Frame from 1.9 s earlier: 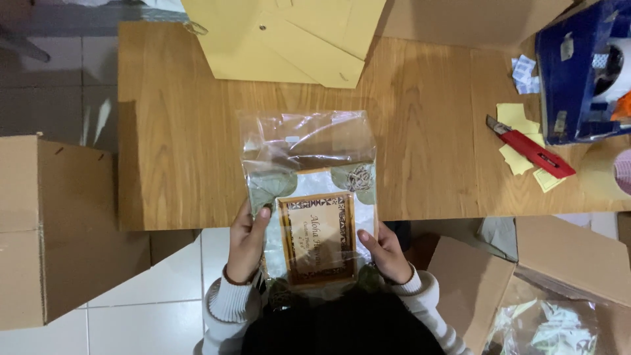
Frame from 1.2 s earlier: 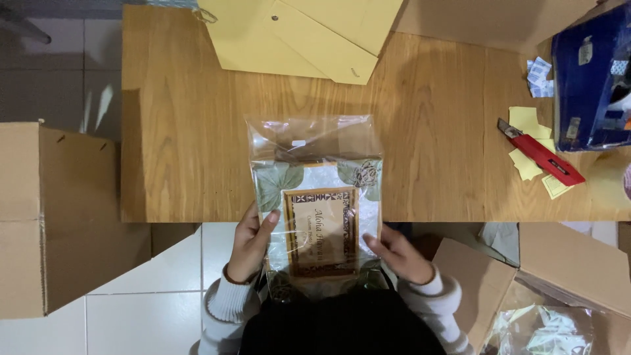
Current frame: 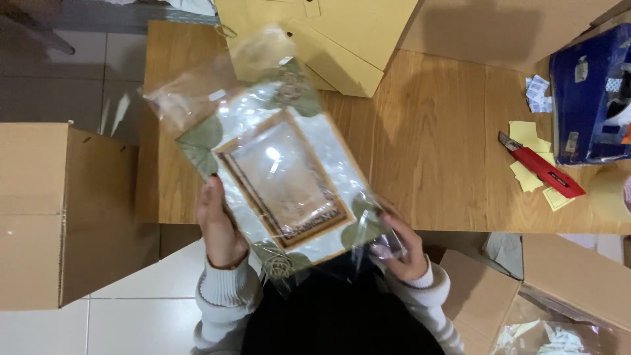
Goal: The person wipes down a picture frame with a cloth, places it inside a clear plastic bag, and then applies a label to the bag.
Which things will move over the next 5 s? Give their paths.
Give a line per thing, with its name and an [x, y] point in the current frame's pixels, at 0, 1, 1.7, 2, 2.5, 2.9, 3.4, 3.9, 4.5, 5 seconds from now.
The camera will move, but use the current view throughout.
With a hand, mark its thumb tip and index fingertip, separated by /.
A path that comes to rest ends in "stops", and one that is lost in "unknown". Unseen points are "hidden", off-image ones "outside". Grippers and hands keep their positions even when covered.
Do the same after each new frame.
picture frame with green corners: [284, 177] [421, 161] [417, 158] [420, 155] [425, 149] [423, 148] [428, 150] [403, 173] stops
clear plastic bag: [270, 160] [422, 154] [418, 151] [420, 154] [424, 148] [422, 151] [424, 156] [399, 183] stops
left hand: [210, 172]/[224, 170] [366, 267]/[369, 180] [359, 216]/[376, 193] [352, 210]/[367, 198] [362, 203]/[369, 172] [360, 202]/[367, 192] [359, 249]/[358, 186] [345, 206]/[339, 167] [345, 210]/[341, 168] [346, 214]/[340, 172]
right hand: [374, 248]/[380, 214] [442, 249]/[456, 216] [433, 238]/[449, 224] [432, 235]/[447, 232] [431, 225]/[460, 203] [426, 225]/[440, 215] [415, 259]/[446, 218] [478, 211]/[474, 207] [391, 67]/[390, 59] [396, 56]/[397, 57]

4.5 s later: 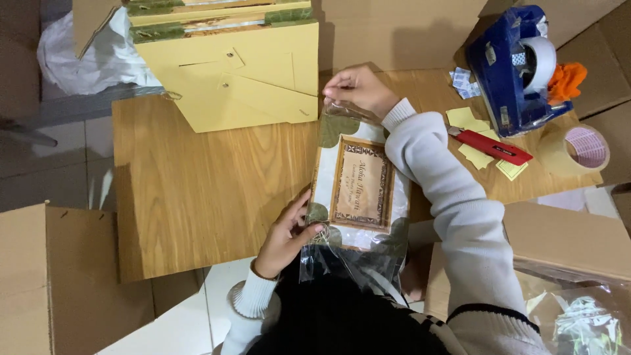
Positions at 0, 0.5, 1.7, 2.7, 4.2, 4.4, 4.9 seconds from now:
picture frame with green corners: [362, 183] [362, 186] [361, 188] [357, 182] [372, 162] [373, 158] [373, 153]
clear plastic bag: [359, 191] [360, 191] [360, 195] [353, 194] [371, 176] stops
left hand: [318, 228]/[306, 191] [318, 232]/[304, 194] [321, 259]/[301, 195] [320, 242]/[300, 199] [345, 230]/[314, 182] [348, 224]/[316, 179] [342, 231]/[315, 178]
right hand: [325, 96]/[323, 89] [330, 85]/[332, 86] [379, 262]/[407, 220] [378, 254]/[402, 237] [391, 232]/[423, 203] [397, 227]/[425, 203] [390, 237]/[423, 197]

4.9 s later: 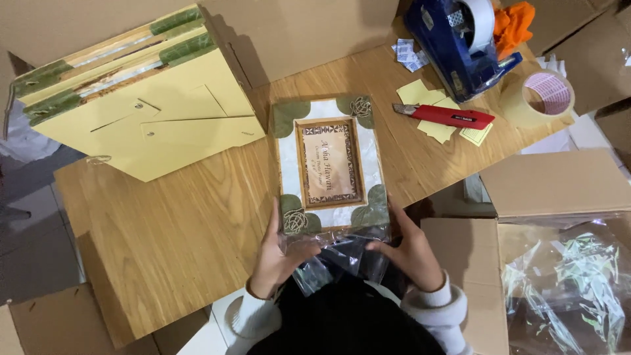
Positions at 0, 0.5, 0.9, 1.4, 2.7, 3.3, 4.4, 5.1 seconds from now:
left hand: [314, 251]/[277, 201] [303, 231]/[273, 188] [311, 244]/[271, 186] [307, 233]/[269, 190] [312, 235]/[290, 196] [309, 224]/[289, 187] [321, 239]/[292, 194] [312, 241]/[289, 204]
right hand: [363, 246]/[389, 195] [380, 218]/[392, 187] [369, 239]/[389, 193] [361, 230]/[381, 196] [357, 95]/[366, 98] [367, 86]/[365, 93] [358, 87]/[359, 86] [372, 229]/[363, 213]

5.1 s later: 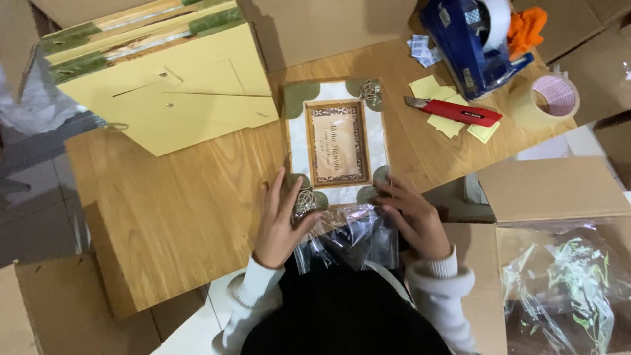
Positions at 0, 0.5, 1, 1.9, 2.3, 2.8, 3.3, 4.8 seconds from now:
picture frame with green corners: [336, 143] [338, 143] [355, 137] [366, 159] [344, 198] [314, 185] [318, 189] [318, 193]
clear plastic bag: [340, 171] [341, 170] [360, 169] [372, 208] [353, 150] [319, 143] [319, 150] [324, 159]
left hand: [322, 216]/[302, 178] [304, 221]/[293, 203] [314, 229]/[304, 200] [312, 219]/[312, 203] [251, 162]/[245, 144] [225, 158]/[191, 146] [249, 184]/[195, 158] [243, 173]/[237, 168]
right hand: [382, 206]/[374, 190] [376, 191]/[392, 175] [414, 195]/[418, 166] [426, 210]/[435, 185] [428, 165]/[435, 146] [390, 148]/[441, 114] [390, 170]/[414, 153] [401, 161]/[400, 148]

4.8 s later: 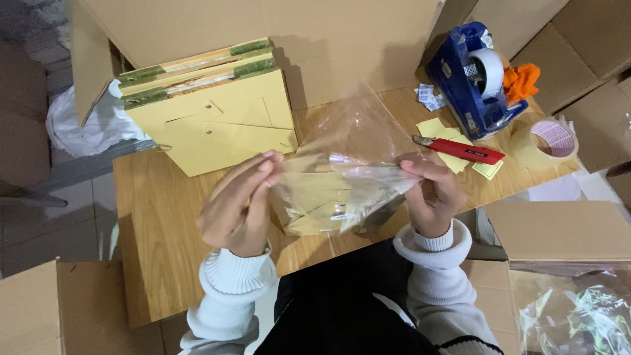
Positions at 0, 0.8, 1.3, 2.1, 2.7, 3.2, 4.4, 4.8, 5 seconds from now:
picture frame with green corners: [333, 199] [329, 203] [327, 205] [332, 198] [335, 200] [336, 201] [330, 202] [326, 218] [327, 221]
clear plastic bag: [340, 171] [333, 176] [336, 193] [335, 168] [340, 169] [340, 172] [338, 170] [336, 188] [336, 193]
left hand: [275, 175]/[270, 171] [302, 148]/[319, 129] [334, 143]/[350, 133] [282, 189]/[245, 159] [301, 208]/[272, 189] [300, 197]/[298, 194] [292, 200]/[278, 166] [299, 227]/[287, 190] [301, 233]/[294, 196]
right hand: [406, 179]/[405, 168] [403, 180]/[407, 175] [404, 187]/[408, 183] [405, 179]/[404, 169] [405, 173]/[408, 167] [404, 174]/[408, 170] [410, 183]/[404, 172] [403, 188]/[396, 178] [401, 187]/[399, 178]

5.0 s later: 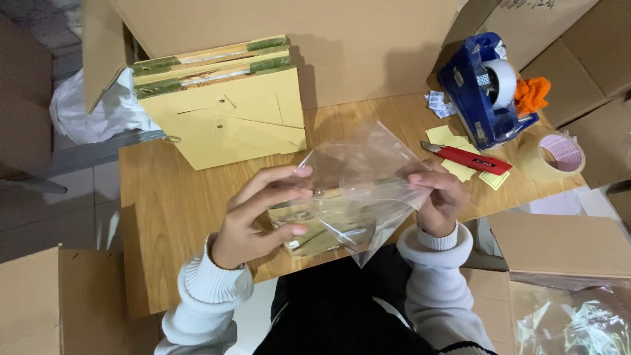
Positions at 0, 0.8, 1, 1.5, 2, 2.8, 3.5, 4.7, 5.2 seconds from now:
picture frame with green corners: [337, 219] [299, 174] [318, 181] [367, 215] [369, 173] [372, 160] stops
clear plastic bag: [349, 192] [259, 169] [282, 176] [355, 236] [372, 195] [382, 175] [381, 173] stops
red utility knife: [468, 159] [468, 159] [468, 159] [468, 159] [468, 159] [468, 143] [540, 147] [528, 158] [528, 158]
yellow printed label: [495, 178] [495, 178] [495, 178] [495, 178] [495, 178] [495, 178] [495, 178] [475, 197] [474, 205]
left hand: [314, 229]/[309, 192] [232, 198]/[187, 183] [224, 252]/[220, 206] [238, 208]/[291, 185] [326, 217]/[310, 188] [360, 213]/[337, 178] [360, 217]/[357, 196] [397, 235]/[400, 220] [399, 214]/[400, 207]
right hand: [415, 189]/[412, 180] [382, 235]/[373, 191] [370, 225]/[372, 198] [424, 166]/[411, 156] [444, 146]/[423, 133] [454, 144]/[456, 134] [533, 153]/[544, 147] [463, 209]/[474, 196] [486, 211]/[476, 207]

